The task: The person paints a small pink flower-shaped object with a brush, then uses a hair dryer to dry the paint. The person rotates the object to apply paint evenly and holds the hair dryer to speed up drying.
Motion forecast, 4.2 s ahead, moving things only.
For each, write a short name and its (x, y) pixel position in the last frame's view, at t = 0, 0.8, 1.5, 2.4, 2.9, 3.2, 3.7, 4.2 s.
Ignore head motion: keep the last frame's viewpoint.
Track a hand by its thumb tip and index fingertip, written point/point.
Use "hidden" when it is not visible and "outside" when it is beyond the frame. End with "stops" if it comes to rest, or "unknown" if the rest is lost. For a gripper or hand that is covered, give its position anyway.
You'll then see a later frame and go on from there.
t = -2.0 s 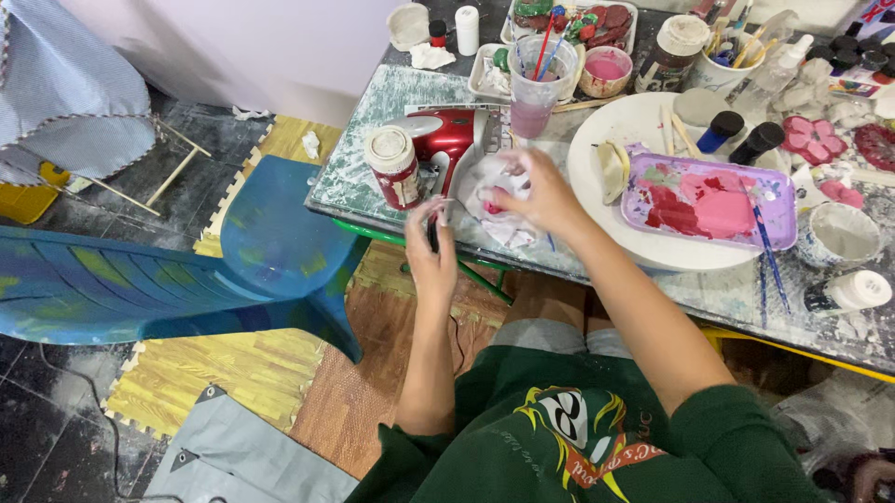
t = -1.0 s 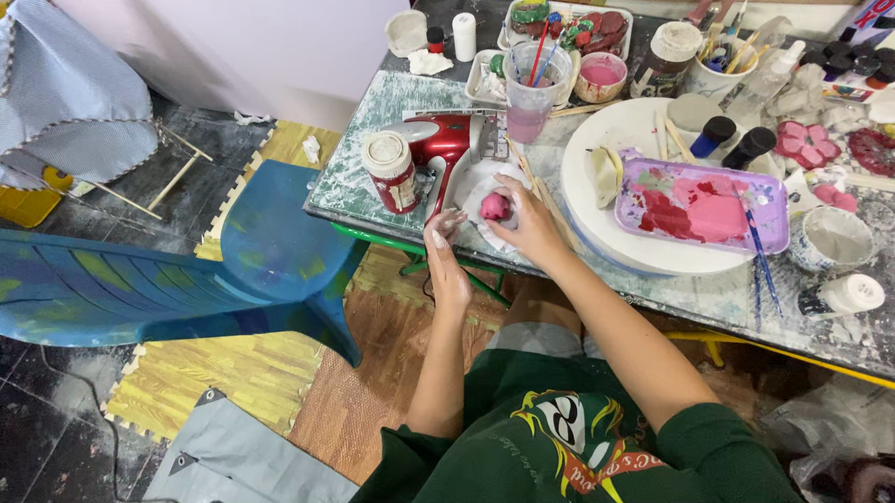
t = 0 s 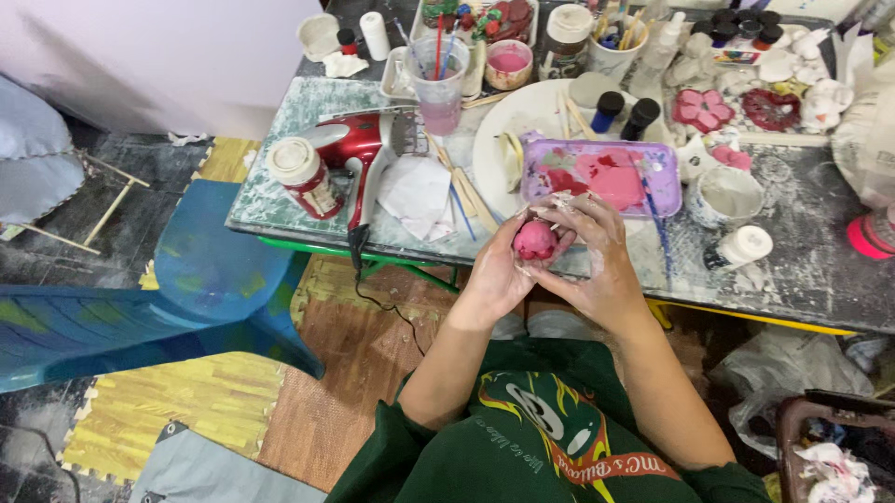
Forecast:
small pink flower-shaped object: (534, 240) (563, 251) (558, 251) (547, 253) (550, 256) (526, 244) (497, 226) (487, 219)
blue paintbrush with pink tip: (653, 212) (653, 212) (653, 212) (653, 212) (653, 212) (653, 212) (667, 211) (717, 215)
left hand: (519, 211)/(547, 204) (535, 226)/(572, 220) (529, 237)/(565, 232) (515, 236)/(554, 237) (521, 241)/(557, 237) (500, 234)/(538, 220) (472, 221)/(508, 201) (465, 217)/(496, 195)
right hand: (531, 269)/(560, 210) (554, 276)/(580, 230) (552, 274)/(584, 220) (540, 277)/(589, 213) (542, 280)/(578, 220) (604, 256)/(635, 226) (667, 253)/(692, 222) (739, 224)/(751, 233)

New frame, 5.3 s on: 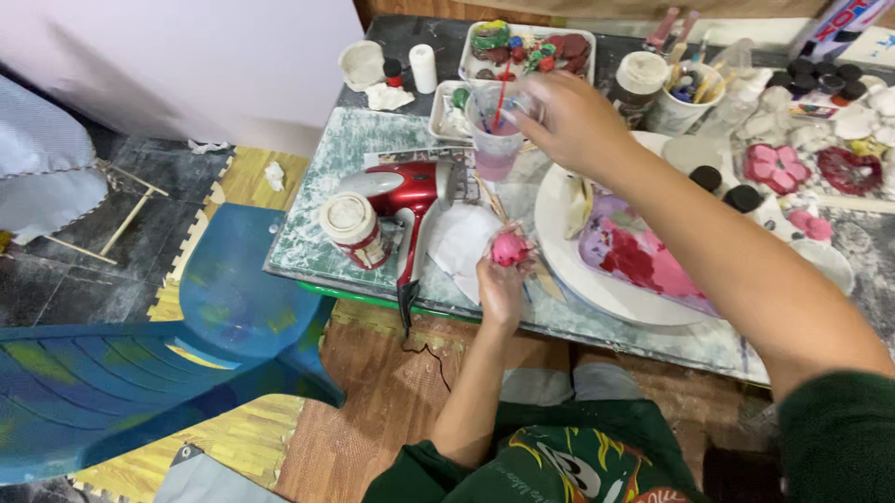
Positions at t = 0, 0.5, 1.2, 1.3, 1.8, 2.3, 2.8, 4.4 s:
small pink flower-shaped object: (509, 250) (514, 247) (514, 252) (514, 253) (449, 260) stops
light blue paintbrush: hidden hidden (495, 68) (498, 69) (507, 217) (526, 70) (513, 90) (514, 58)
left hand: (486, 250)/(511, 226) (489, 248)/(517, 225) (485, 250)/(517, 229) (482, 252)/(515, 230) (421, 266)/(445, 238) (427, 254)/(448, 231) stops
right hand: (516, 121)/(519, 96) (494, 42)/(505, 45) (519, 31)/(516, 35) (513, 42)/(520, 43) (510, 197)/(508, 185) (548, 26)/(552, 27) (516, 62)/(513, 50) (571, 18)/(576, 35)

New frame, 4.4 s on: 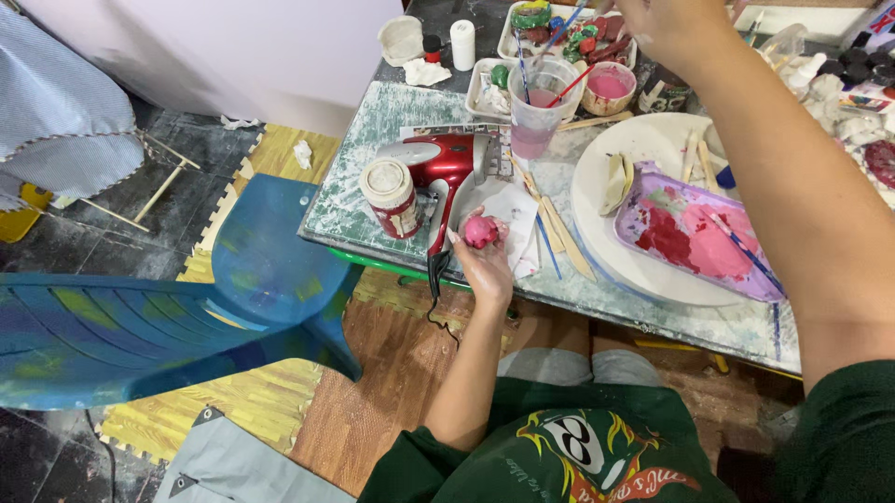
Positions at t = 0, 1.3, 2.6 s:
light blue paintbrush: (562, 31) hidden (488, 16)
right hand: outside/(626, 11) (568, 173)/(564, 172) (461, 74)/(467, 75)

